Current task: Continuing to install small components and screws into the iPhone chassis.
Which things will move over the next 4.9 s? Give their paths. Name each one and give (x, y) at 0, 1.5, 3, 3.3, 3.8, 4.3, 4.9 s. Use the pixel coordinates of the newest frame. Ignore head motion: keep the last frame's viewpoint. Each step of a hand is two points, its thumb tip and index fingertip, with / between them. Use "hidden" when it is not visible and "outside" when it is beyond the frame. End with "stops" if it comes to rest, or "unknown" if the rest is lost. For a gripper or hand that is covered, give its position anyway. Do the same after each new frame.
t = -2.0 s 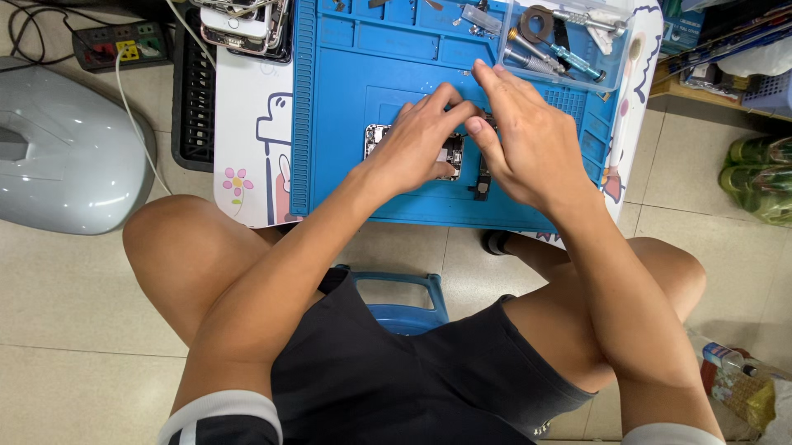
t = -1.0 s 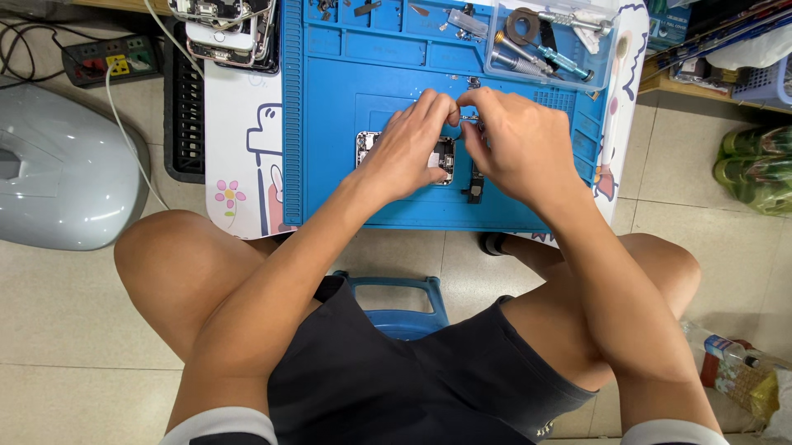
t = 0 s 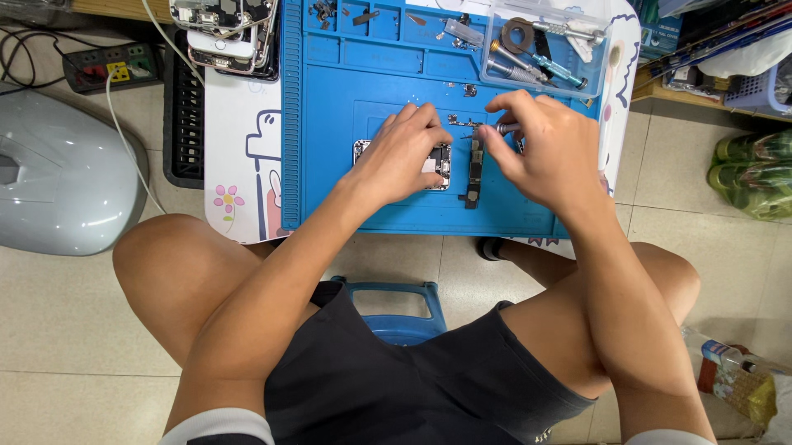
open iPhone chassis: (402, 164) (385, 171) stops
gray precision screwdriver: (504, 129) (506, 167) (586, 43) (553, 49) (546, 62) stops
curved metal tweezers: hidden (515, 137) (515, 137) (515, 137) (510, 132) (489, 166) (458, 194)
left hand: (436, 184)/(443, 145) (423, 206)/(425, 161) (415, 159)/(415, 146) (416, 154)/(411, 153) (421, 170)/(411, 152) stops
right hand: (487, 126)/(491, 109) (511, 152)/(505, 161) (588, 54)/(592, 34) (563, 59)/(562, 42) (507, 136)/(525, 133) (490, 164)/(491, 159) (454, 193)/(449, 188)

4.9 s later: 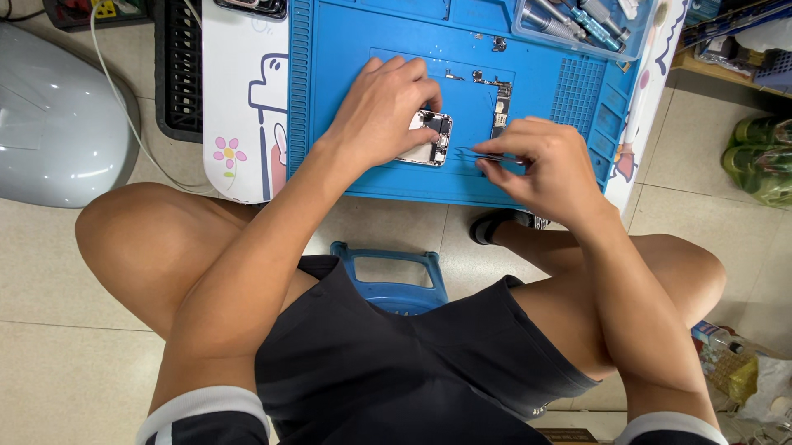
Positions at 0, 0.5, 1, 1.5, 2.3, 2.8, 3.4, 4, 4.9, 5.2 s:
curved metal tweezers: (495, 157) (464, 155) (454, 157) (442, 159) (440, 161) (420, 162) (431, 142) (524, 137) (540, 178) (543, 169)
left hand: (437, 135)/(432, 110) (435, 135)/(431, 110) (435, 134)/(431, 111) (435, 135)/(432, 110) (435, 136)/(432, 111) (429, 132)/(433, 111) (438, 130)/(436, 111) (411, 148)/(432, 107) (437, 95)/(447, 75) (427, 94)/(440, 85)
right hand: (478, 158)/(473, 152) (451, 153)/(450, 155) (442, 155)/(447, 158) (433, 158)/(439, 160) (435, 154)/(442, 163) (423, 150)/(447, 161) (437, 133)/(457, 136) (506, 138)/(506, 136) (509, 165)/(497, 170) (503, 156)/(494, 159)

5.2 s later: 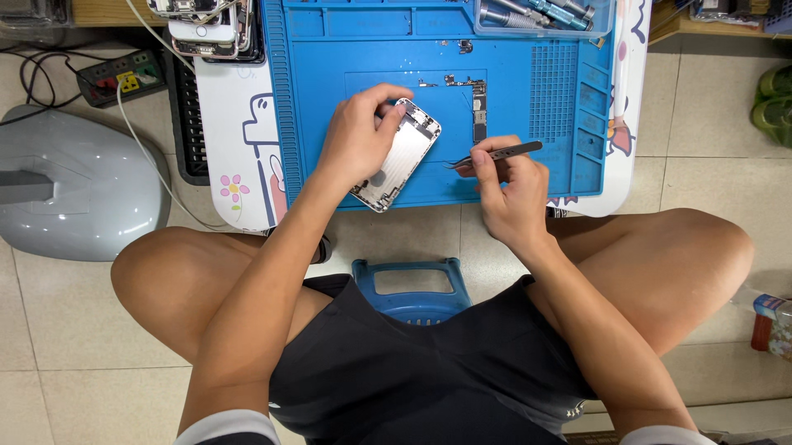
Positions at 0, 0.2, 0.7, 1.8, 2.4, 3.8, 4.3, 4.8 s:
open iPhone chassis: (395, 155) (408, 164) (450, 171) stops
curved metal tweezers: (496, 155) (516, 150) (522, 156) (485, 156) (490, 156) (488, 157) stops
left hand: (401, 106)/(413, 96) (407, 115)/(418, 102) (425, 135)/(427, 121) (422, 147)/(412, 135) stops
right hand: (477, 150)/(472, 155) (501, 145)/(497, 146) (507, 146)/(509, 145) (469, 141)/(468, 141) stops

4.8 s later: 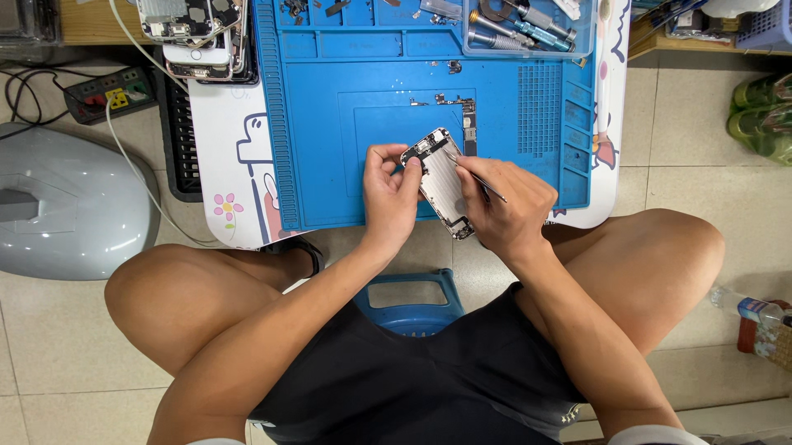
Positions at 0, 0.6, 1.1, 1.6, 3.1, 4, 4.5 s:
open iPhone chassis: (443, 183) (438, 173) (387, 167) (394, 174) (386, 156) stops
curved metal tweezers: (478, 179) (489, 191) (535, 201) (527, 205) (523, 205) (520, 208) (526, 204)
left hand: (415, 161)/(406, 149) (407, 148)/(398, 137) (395, 129)/(396, 117) (410, 134)/(421, 132) (422, 123)/(428, 123) stops
right hand: (459, 165)/(456, 164) (471, 181)/(466, 182) (519, 192)/(511, 194) (509, 196)/(503, 195) (509, 200)/(504, 197) (507, 203)/(502, 198) (513, 199)/(506, 196)

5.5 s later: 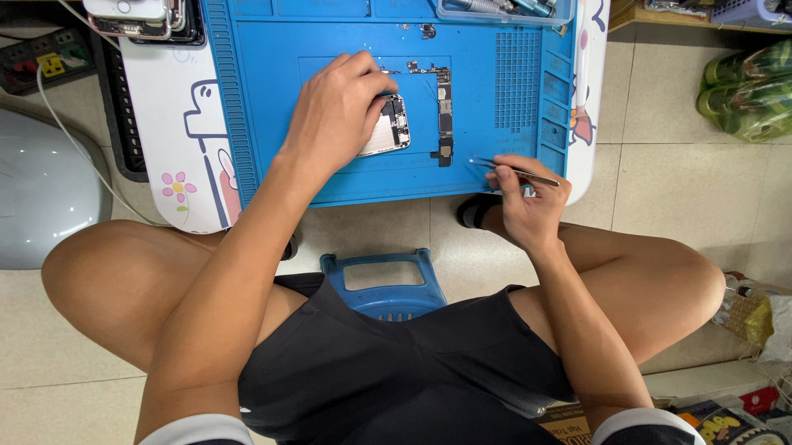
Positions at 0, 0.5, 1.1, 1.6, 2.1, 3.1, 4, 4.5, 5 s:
curved metal tweezers: (516, 172) (505, 109) (502, 114) (502, 114) (502, 114) (502, 114) hidden hidden hidden
blue precision screwdriver: (531, 5) (531, 5) (531, 5) (531, 5) outside (489, 68) (440, 91) stops
left hand: (384, 95)/(394, 88) (377, 93)/(379, 92) (393, 111)/(395, 104) (403, 148)/(396, 111) (403, 152)/(400, 121) (401, 144)/(401, 126) stops
right hand: (501, 165)/(496, 160) (497, 127)/(498, 92) (518, 72)/(518, 42) (546, 2)/outside outside (489, 65)/(505, 61) (435, 93)/(440, 81) stops

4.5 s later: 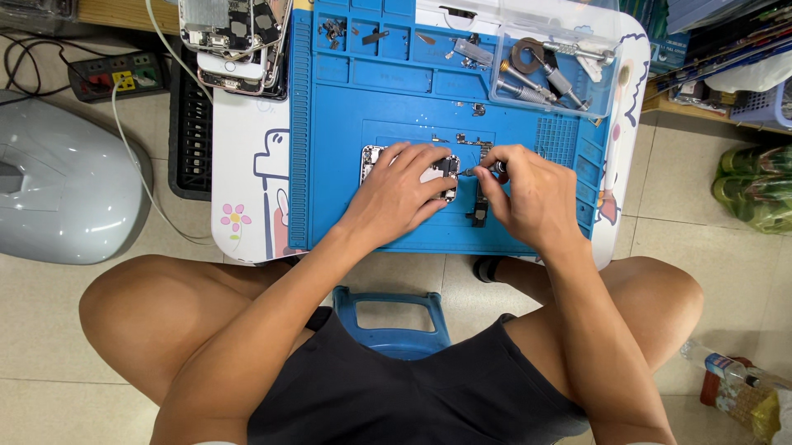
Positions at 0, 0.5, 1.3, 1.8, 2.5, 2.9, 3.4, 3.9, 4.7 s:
blue precision screwdriver: (485, 172) (486, 169) (484, 171) (481, 170) (473, 168) (461, 168) (478, 175) (485, 181) (485, 178)
left hand: (445, 201)/(449, 186) (444, 200)/(449, 185) (444, 202)/(451, 186) (446, 202)/(443, 188) (445, 204)/(447, 178) (445, 203)/(448, 178) (418, 201)/(428, 172) stops
right hand: (481, 167)/(486, 161) (482, 165)/(489, 160) (483, 164)/(489, 164) (486, 163)/(491, 162) (474, 160)/(467, 153) (471, 155)/(469, 146) (467, 161)/(470, 153) (471, 164)/(469, 150) (478, 179)/(477, 164)

